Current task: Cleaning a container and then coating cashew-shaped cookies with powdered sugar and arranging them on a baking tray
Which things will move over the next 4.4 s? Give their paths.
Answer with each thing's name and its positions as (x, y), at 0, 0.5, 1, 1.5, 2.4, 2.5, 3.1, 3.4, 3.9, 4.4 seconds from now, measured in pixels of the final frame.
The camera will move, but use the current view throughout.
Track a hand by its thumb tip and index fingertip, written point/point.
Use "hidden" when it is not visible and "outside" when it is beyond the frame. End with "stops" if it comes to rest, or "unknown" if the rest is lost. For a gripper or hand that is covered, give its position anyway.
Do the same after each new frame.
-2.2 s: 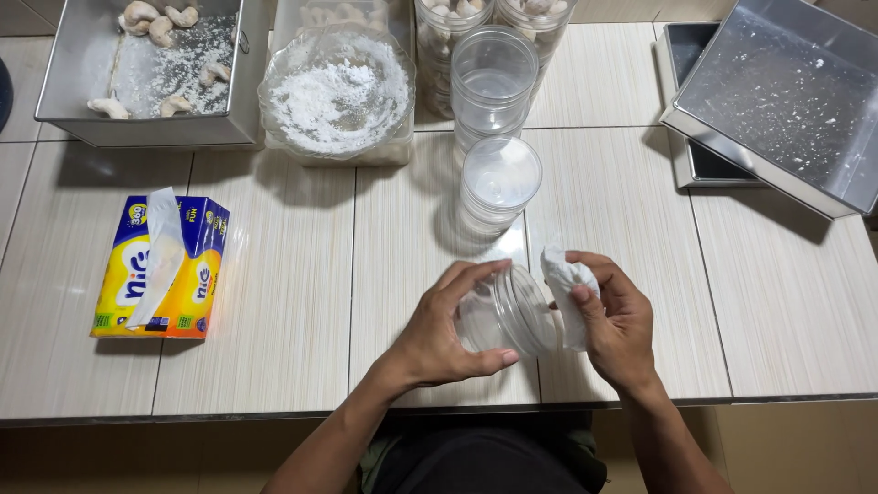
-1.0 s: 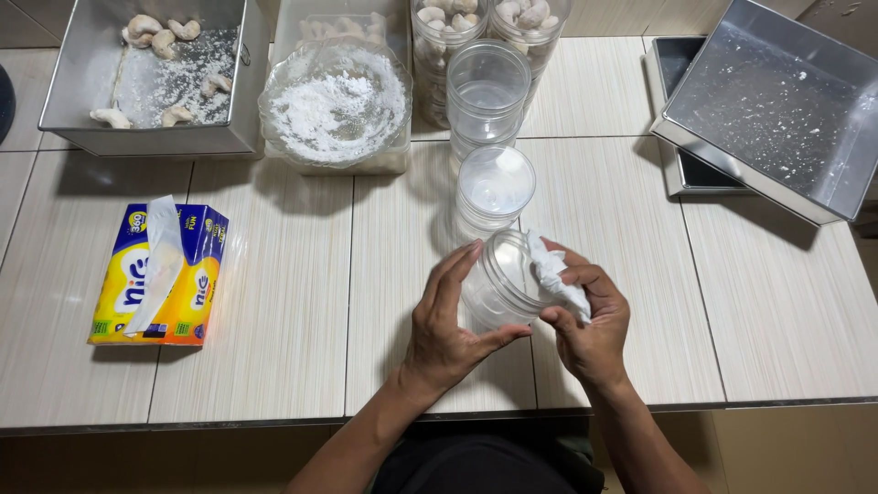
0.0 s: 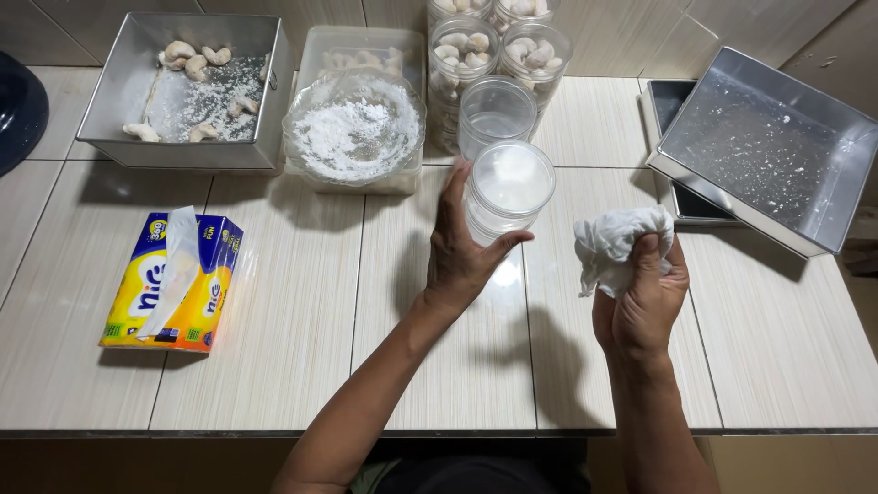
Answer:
clear plastic jar: (509, 188) (514, 185) (514, 185) (514, 185) (514, 185) (517, 185) (592, 156) (621, 112) (610, 47) (591, 10)
stack of empty clear jars: (497, 231) (497, 231) (497, 231) (497, 231) (497, 231) (506, 217) (576, 185) (602, 145) (594, 83) (581, 46)
stack of empty clear jars: (495, 117) (495, 117) (495, 117) (495, 117) (495, 117) (495, 117) (496, 142) (492, 140) (495, 142) (504, 144)
crumpled white tissue: (619, 247) (398, 323) (152, 297) stops
left hand: (531, 233)/(467, 166) (367, 323)/(373, 322) (104, 327)/(109, 337) (165, 308)/(140, 293) (441, 261)/(432, 209) (462, 251)/(456, 200) (500, 203)/(451, 152) (514, 188)/(452, 129) (517, 187)/(460, 130) (523, 189)/(467, 133)
right hand: (648, 231)/(642, 224) (411, 336)/(409, 314) (152, 260)/(156, 254) (160, 268)/(163, 257) (489, 261)/(553, 209) (485, 257)/(541, 197) (546, 221)/(596, 187) (565, 185)/(618, 155) (558, 126)/(606, 99) (547, 92)/(592, 63)

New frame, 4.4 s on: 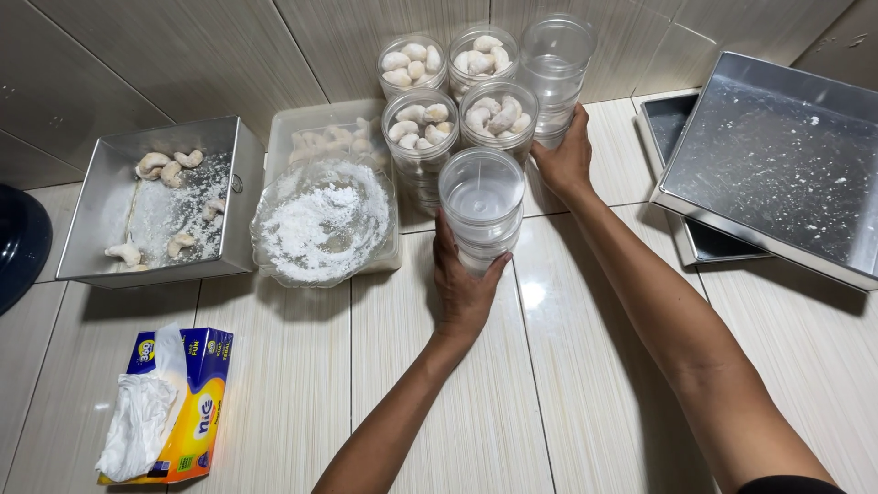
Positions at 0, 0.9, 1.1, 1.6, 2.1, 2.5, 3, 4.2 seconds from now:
stack of empty clear jars: (551, 89) (550, 70) stops
stack of empty clear jars: (481, 209) (573, 180) (578, 161) (575, 138) (571, 130) (564, 145) stops
glass bowl of powdered sugar: (321, 224) (321, 224) (321, 224) (321, 224) (321, 224) (321, 224) (319, 238) (483, 434)
left hand: (508, 255)/(436, 208) (579, 228)/(530, 177) (577, 214)/(530, 166) (571, 219)/(542, 176) (571, 222)/(541, 174) (446, 297)/(450, 278) (249, 297)/(239, 279) (419, 467)/(410, 431)
right hand: (525, 138)/(570, 100) (569, 231)/(600, 171) (567, 211)/(607, 154) (563, 185)/(602, 134) (558, 176)/(597, 125) (561, 221)/(560, 203) (410, 216)/(398, 218) (577, 428)/(561, 427)

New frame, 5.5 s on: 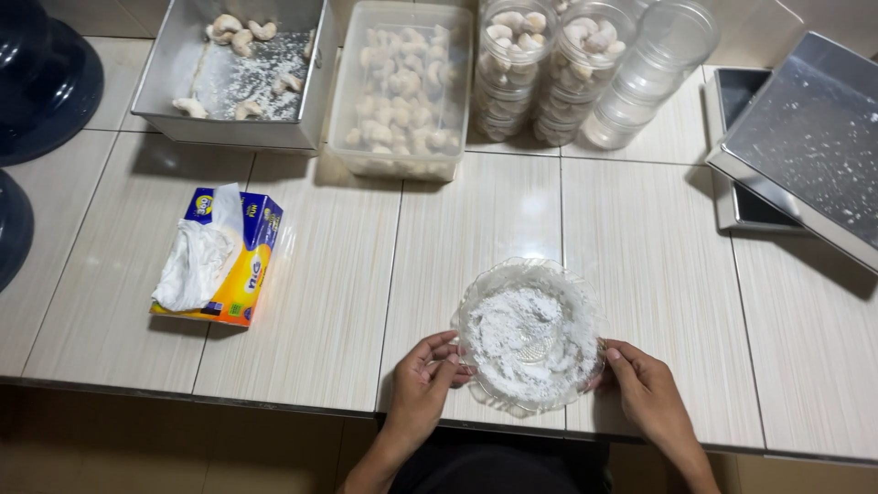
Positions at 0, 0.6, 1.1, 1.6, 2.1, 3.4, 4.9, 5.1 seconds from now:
rectangular plastic container of cookies: (402, 93) (402, 93) (404, 90) (396, 114) (378, 195) (357, 288) stops
translucent rectangular lid: (402, 82) (402, 82) (405, 83) (398, 106) (382, 187) (319, 245) (245, 62) (244, 62)
left hand: (456, 360)/(457, 334) (338, 152)/(322, 156) (347, 146)/(331, 156) (337, 176)/(325, 179) (306, 271)/(297, 273) (185, 323)/(192, 365) (139, 114)/(162, 125) (139, 116)/(164, 129)
right hand: (612, 350)/(591, 343) (448, 193)/(443, 149) (420, 165)/(415, 124) (412, 195)/(404, 157) (403, 296)/(388, 255) (342, 403)/(330, 348) (658, 265)/(657, 296) (668, 270)/(665, 303)

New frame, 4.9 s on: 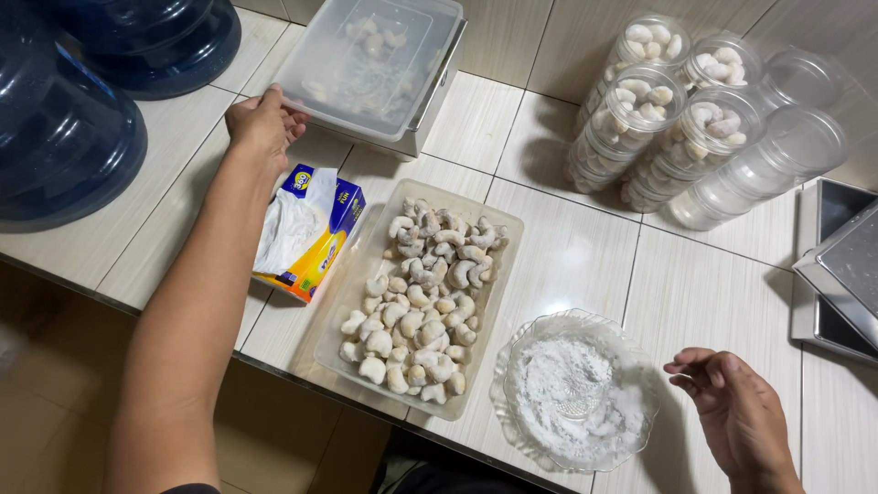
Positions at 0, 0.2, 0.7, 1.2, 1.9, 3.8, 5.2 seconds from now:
glass bowl of powdered sugar: (575, 391) (575, 391) (575, 391) (575, 391) (580, 386) (557, 383) (557, 383)
translucent rectangular lid: (368, 62) (368, 61) (361, 86) stops
square metal baking tray: (848, 274) (848, 274) (848, 274) (848, 274) (848, 274) outside outside
left hand: (277, 87)/(293, 101) (276, 88)/(293, 104) (269, 101)/(286, 117) (339, 301)/(337, 278) (331, 309)/(332, 294) (514, 398)/(545, 384) outside
right hand: (728, 355)/(719, 387) (737, 363)/(726, 396) (631, 385)/(647, 426) (671, 393)/(657, 386) (661, 411)/(652, 381) outside outside

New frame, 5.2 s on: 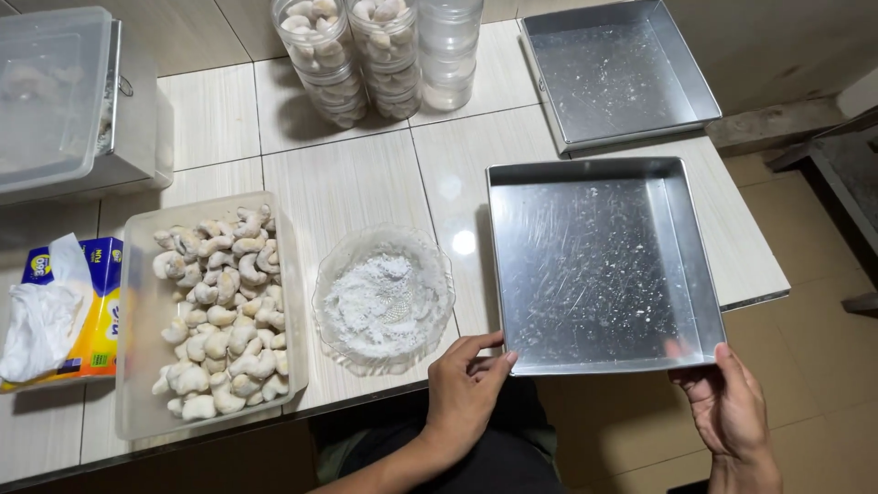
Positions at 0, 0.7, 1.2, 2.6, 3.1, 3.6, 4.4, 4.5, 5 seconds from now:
rectangular plastic container of cookies: (211, 313) (211, 313) (211, 313) (211, 313) (217, 311) (228, 310) (261, 300) (260, 301) (253, 310)
square metal baking tray: (601, 265) (575, 268) (558, 251) (555, 240) stops
left hand: (515, 356)/(507, 337) (500, 356)/(493, 338) (498, 362)/(478, 322) (76, 400)/(77, 377) (95, 364)/(119, 314) (71, 349)/(125, 306) (109, 216)/(172, 201) (111, 215)/(174, 202) (120, 211)/(175, 203)
right hand: (722, 346)/(699, 356) (700, 327)/(673, 345) (681, 304)/(678, 345) (673, 283)/(669, 274) (563, 271)/(558, 266) (553, 281)/(550, 276) (299, 317)/(276, 302) (300, 291)/(280, 278) (384, 229)/(381, 228)

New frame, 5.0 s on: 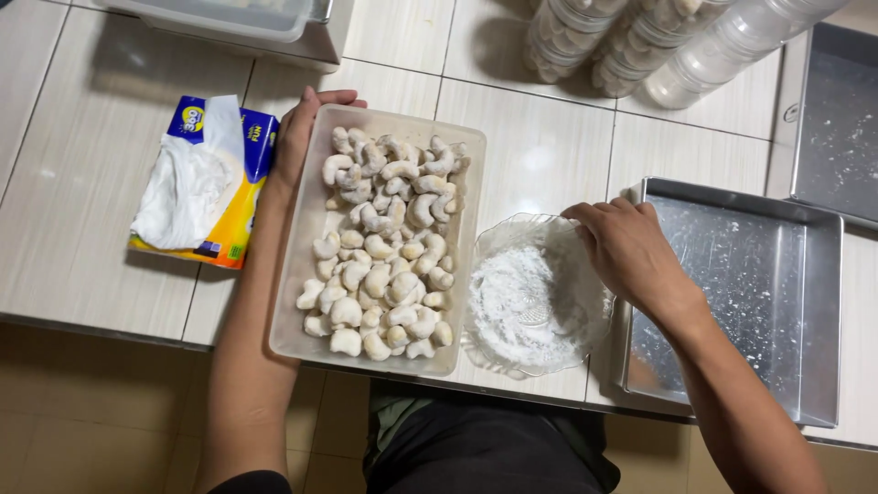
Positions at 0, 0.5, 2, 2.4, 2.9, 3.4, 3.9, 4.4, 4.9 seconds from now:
cashew-shaped cookie: hidden hidden (417, 276) (533, 288) (509, 285) (502, 307) (506, 304) stops
right hand: (578, 224)/(565, 216) (534, 213)/(519, 215) (422, 288)/(416, 275) (539, 303)/(531, 285) (516, 293)/(515, 279) (509, 320)/(506, 299) (512, 313)/(508, 294) stops

